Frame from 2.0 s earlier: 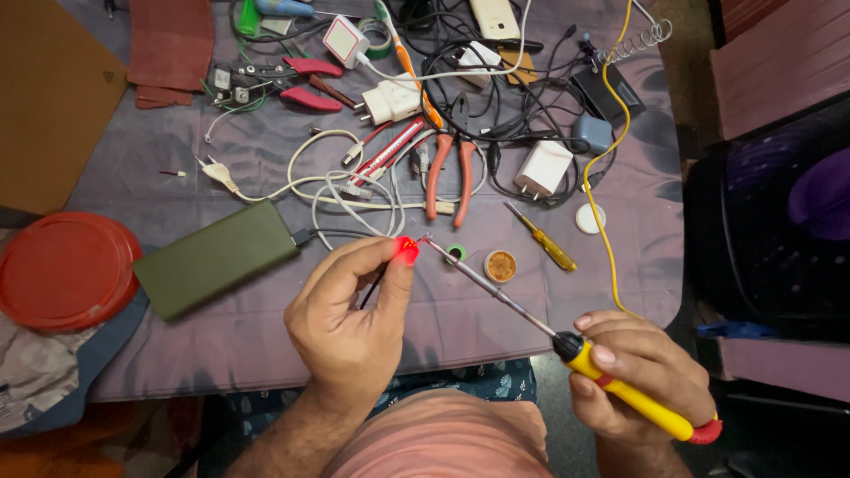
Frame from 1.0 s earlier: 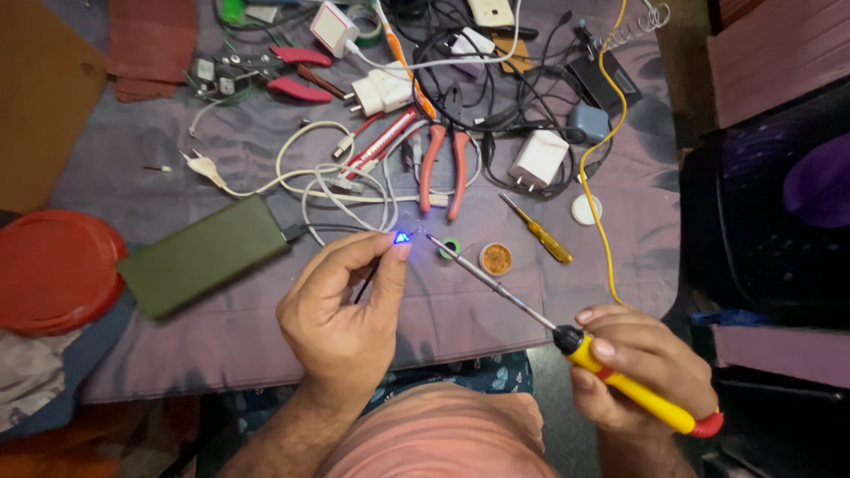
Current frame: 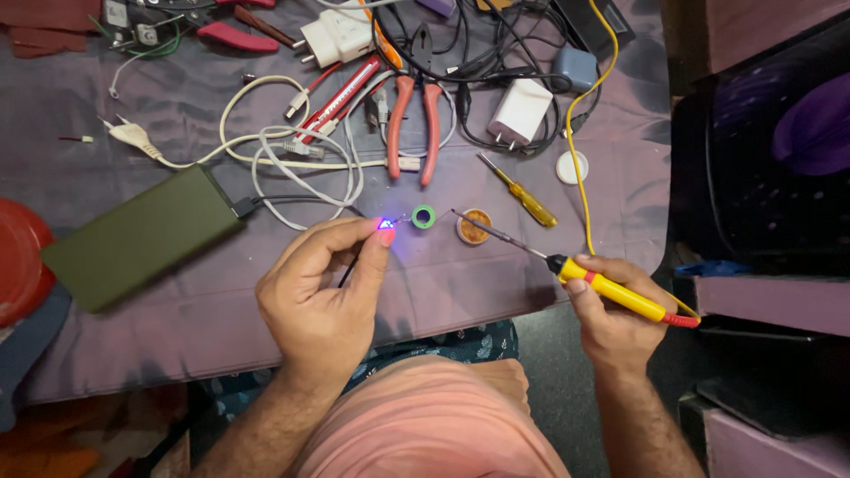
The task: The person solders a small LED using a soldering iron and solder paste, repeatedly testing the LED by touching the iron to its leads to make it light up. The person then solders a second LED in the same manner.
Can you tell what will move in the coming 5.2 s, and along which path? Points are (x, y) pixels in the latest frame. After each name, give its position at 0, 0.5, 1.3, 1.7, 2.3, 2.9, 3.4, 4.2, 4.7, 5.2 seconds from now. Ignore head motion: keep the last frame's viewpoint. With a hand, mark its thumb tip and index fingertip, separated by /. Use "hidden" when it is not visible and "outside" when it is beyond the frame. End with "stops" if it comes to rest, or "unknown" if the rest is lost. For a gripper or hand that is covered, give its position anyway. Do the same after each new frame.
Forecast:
yellow soldering iron: (570, 271) (569, 269) (563, 272) (559, 272) (556, 273) (552, 279) (589, 335) (562, 342) stops
right hand: (573, 280)/(585, 260) (573, 278)/(584, 259) (566, 280)/(577, 261) (563, 281)/(573, 261) (560, 282)/(571, 263) (558, 287)/(567, 267) (587, 353)/(615, 324) (554, 357)/(580, 333) stops

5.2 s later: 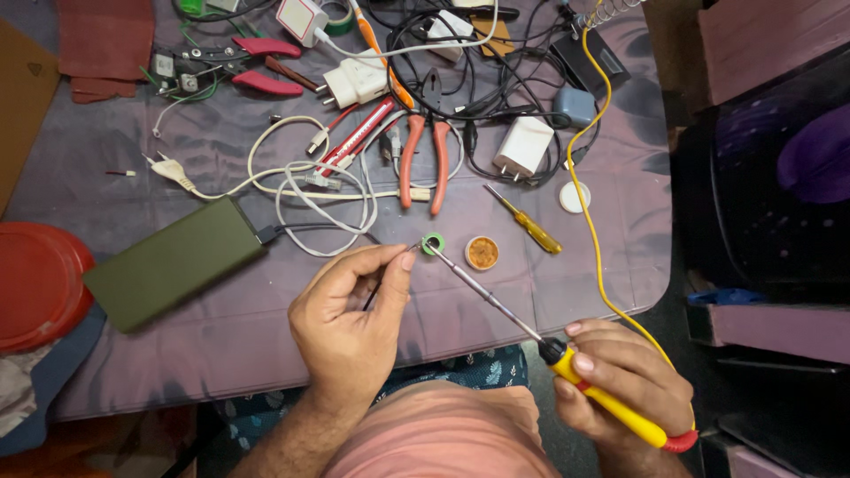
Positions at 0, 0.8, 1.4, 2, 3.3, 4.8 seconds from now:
yellow soldering iron: (563, 360) (565, 362) (573, 363) (575, 363) (578, 358) (584, 355)
right hand: (556, 377)/(579, 352) (557, 376)/(582, 355) (564, 379)/(591, 354) (568, 379)/(593, 354) (568, 373)/(595, 349) (581, 371)/(606, 343)

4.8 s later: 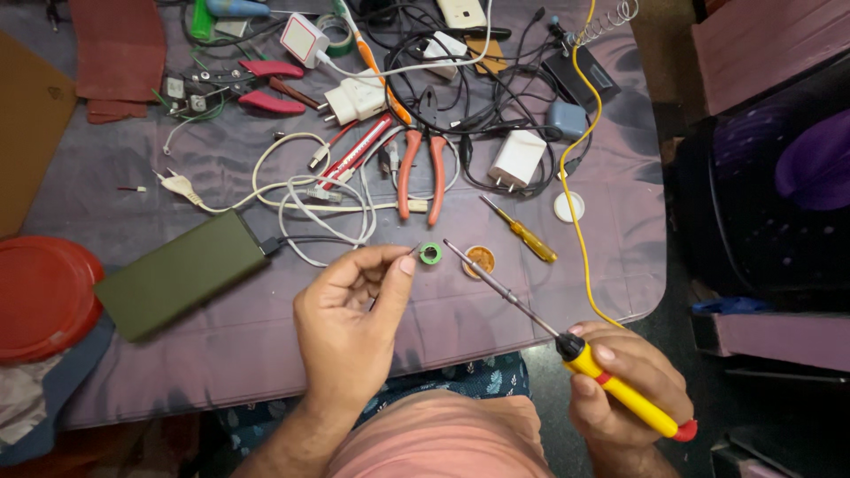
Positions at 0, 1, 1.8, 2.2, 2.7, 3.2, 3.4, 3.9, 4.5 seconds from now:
yellow soldering iron: (580, 357) (575, 336) (466, 221) (456, 226) (455, 229) (558, 301) (580, 345) (548, 372) (547, 363)
small LED on black wire: (410, 254) (406, 254) (404, 266) (397, 270) (393, 272) (370, 256) stops
left hand: (409, 265)/(407, 250) (402, 265)/(403, 259) (398, 274)/(398, 259) (391, 277)/(389, 264) (387, 279)/(387, 269) (364, 259)/(361, 250) (368, 255)/(365, 245) (369, 258)/(363, 249) (369, 257)/(365, 252)
right hand: (577, 373)/(601, 345) (572, 350)/(594, 324) (436, 270)/(471, 224) (419, 279)/(463, 231) (424, 283)/(461, 233) (574, 331)/(580, 288) (590, 372)/(599, 335) (548, 385)/(561, 363) (549, 378)/(557, 349)

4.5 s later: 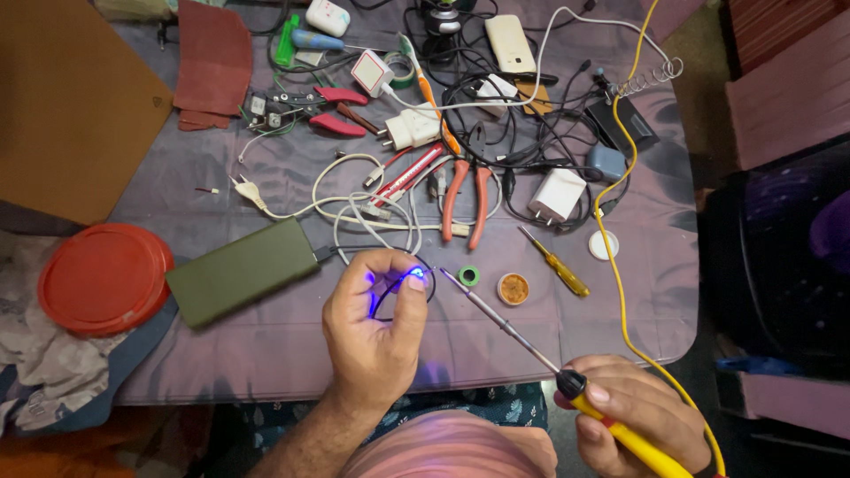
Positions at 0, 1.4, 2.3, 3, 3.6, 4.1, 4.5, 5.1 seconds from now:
yellow soldering iron: (583, 396) (586, 371) (582, 356) (584, 353) (588, 353) (591, 370) (588, 368) (583, 363)
small LED on black wire: (416, 274) (427, 266) (432, 261) stops
left hand: (416, 276)/(413, 270) (427, 273)/(421, 259) (435, 266)/(428, 257) stops
right hand: (584, 412)/(595, 382) (601, 385)/(603, 353) (597, 366)/(598, 341) (598, 364)/(597, 338) (602, 365)/(599, 340) (608, 380)/(606, 356) (604, 378)/(604, 353) (599, 371)/(597, 348)

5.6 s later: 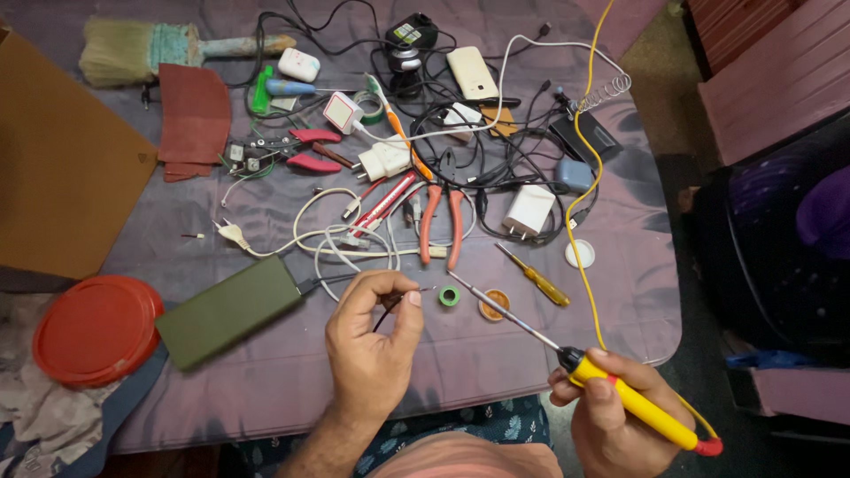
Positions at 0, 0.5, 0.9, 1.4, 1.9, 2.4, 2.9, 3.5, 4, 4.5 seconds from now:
yellow soldering iron: (583, 369) (573, 379) (575, 379) (574, 378) (576, 379) (581, 378) (573, 382) (571, 382) (573, 381) (579, 374)

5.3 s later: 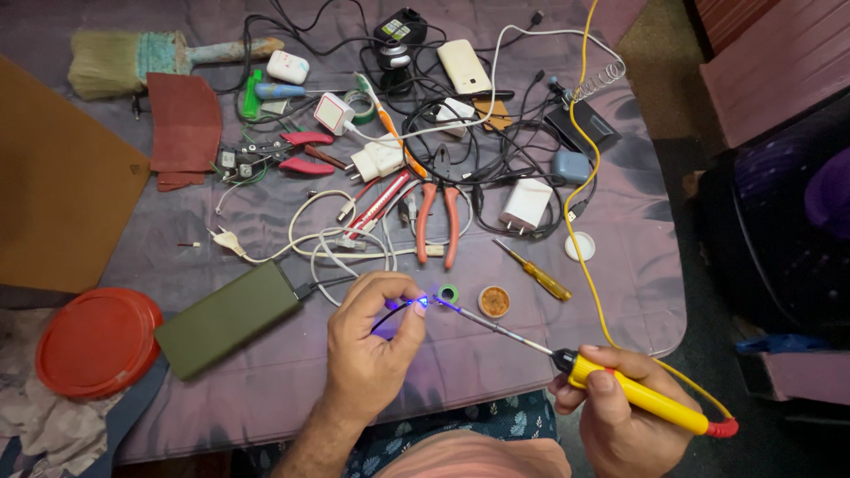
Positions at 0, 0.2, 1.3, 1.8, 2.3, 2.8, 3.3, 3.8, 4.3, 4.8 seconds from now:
yellow soldering iron: (579, 369) (579, 368) (548, 306) (509, 310) (501, 306) (497, 308) (505, 298) (495, 299) (502, 297) (504, 312)
small LED on black wire: (422, 301) (422, 300) (434, 319) (434, 326) (434, 328) stops
left hand: (419, 305)/(412, 296) (418, 304)/(413, 296) (425, 328)/(434, 318) (425, 333)/(436, 326) (426, 335)/(435, 331) stops
right hand: (601, 370)/(593, 351) (600, 369)/(592, 349) (498, 343)/(539, 325) (460, 336)/(495, 330) (454, 333)/(490, 328) (457, 338)/(485, 330) (463, 340)/(495, 320) (460, 335)/(487, 319) (461, 338)/(498, 316) (458, 342)/(498, 334)

